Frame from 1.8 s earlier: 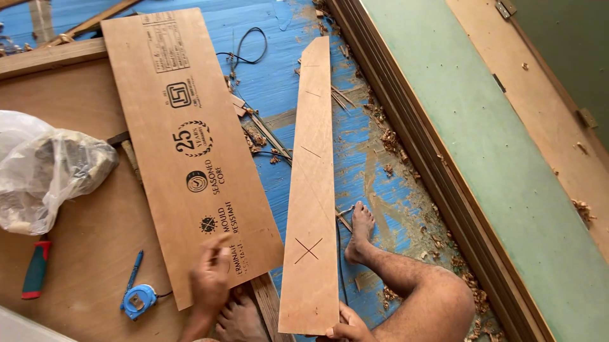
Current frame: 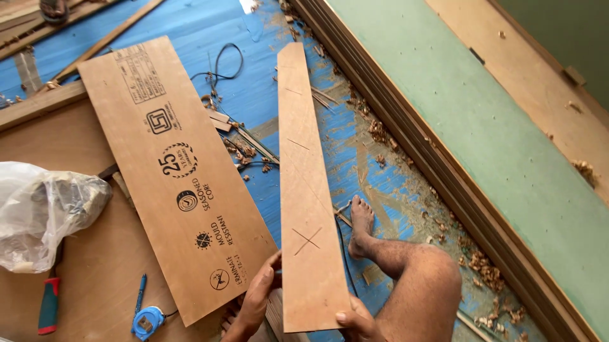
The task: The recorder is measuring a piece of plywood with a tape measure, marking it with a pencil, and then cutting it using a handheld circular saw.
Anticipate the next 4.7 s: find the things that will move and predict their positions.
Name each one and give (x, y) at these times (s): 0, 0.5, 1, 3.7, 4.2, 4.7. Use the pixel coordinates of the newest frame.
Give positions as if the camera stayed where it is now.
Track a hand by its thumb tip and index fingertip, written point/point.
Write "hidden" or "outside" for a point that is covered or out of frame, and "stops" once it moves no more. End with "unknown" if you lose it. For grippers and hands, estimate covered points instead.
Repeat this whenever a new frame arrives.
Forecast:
long plywood strip with angled end: (304, 181) (335, 197) (311, 204) (205, 281) (213, 262) (206, 262)
left hand: (271, 267)/(284, 252) (322, 239)/(323, 204) (319, 256)/(317, 247) unknown

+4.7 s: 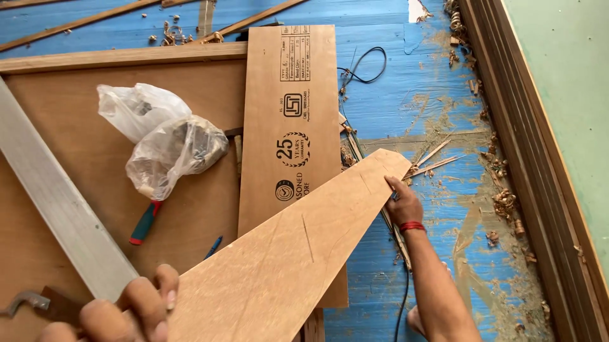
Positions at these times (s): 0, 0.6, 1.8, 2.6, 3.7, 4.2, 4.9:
long plywood strip with angled end: (290, 247) (223, 173) (294, 144) (296, 155) (299, 153) stops
left hand: (92, 335)/outside (105, 237)/(109, 219) (285, 127)/(280, 112) (280, 186)/(272, 159) (283, 196)/(275, 166) stops
right hand: (383, 192)/(386, 177) (424, 301)/(419, 296) (443, 247)/(444, 253) (323, 299)/(322, 317) (322, 309)/(324, 303) (325, 305)/(322, 302) (324, 304)/(326, 303)

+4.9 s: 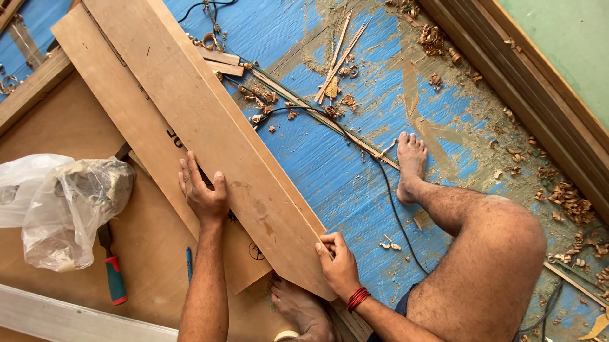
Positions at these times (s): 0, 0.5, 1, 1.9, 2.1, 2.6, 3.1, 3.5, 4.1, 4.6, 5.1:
long plywood strip with angled end: (200, 125) (203, 125) (203, 127) (208, 109) (209, 112) (207, 117) (204, 118) (205, 117) (208, 118) stops
left hand: (219, 176)/(189, 153) (220, 176)/(191, 154) (220, 175)/(191, 154) (230, 102)/(173, 99) (233, 101)/(169, 100) (234, 110)/(174, 106) (233, 110)/(174, 107) (232, 109)/(174, 105) (226, 106)/(173, 99) (224, 113)/(173, 98) (224, 111)/(167, 96)

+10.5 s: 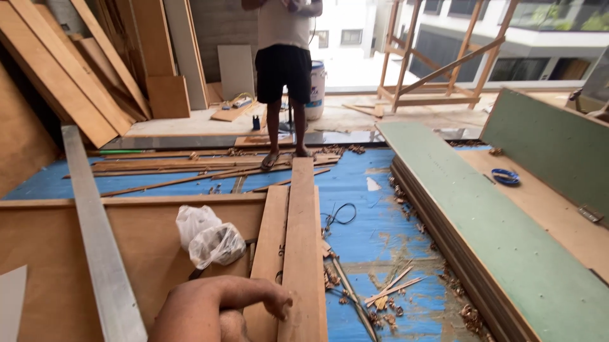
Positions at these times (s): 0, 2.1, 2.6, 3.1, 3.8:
left hand: (271, 320)/(287, 304) (289, 333)/(287, 322) (290, 330)/(290, 318) (287, 329)/(293, 313) (286, 328)/(293, 309)

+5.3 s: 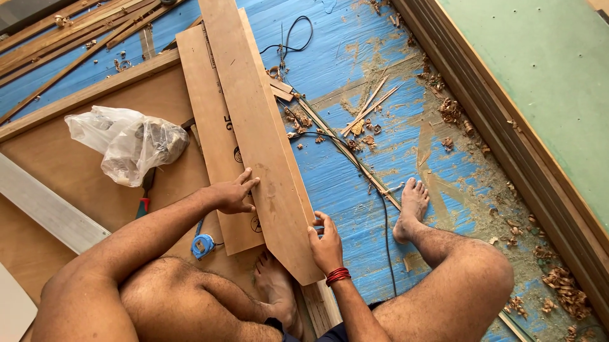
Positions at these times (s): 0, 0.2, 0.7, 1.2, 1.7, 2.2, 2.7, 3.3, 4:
long plywood strip with angled end: (259, 123) (259, 124) (258, 126) (247, 128) (252, 108) (243, 104) (237, 110) (239, 121) (233, 84)
left hand: (252, 211)/(257, 177) (254, 207)/(256, 177) (254, 206)/(256, 180) (234, 206)/(244, 169) (201, 113)/(195, 91) (211, 78)/(196, 67) (214, 53)/(200, 48) (216, 57)/(203, 50) (213, 51)/(200, 46)
right hand: (309, 229)/(315, 214) (308, 229)/(313, 215) (304, 232)/(314, 212) (302, 235)/(309, 216) (302, 222)/(321, 202) (396, 198)/(399, 192) (402, 206)/(405, 204) (411, 217)/(414, 213) (257, 130)/(279, 123)

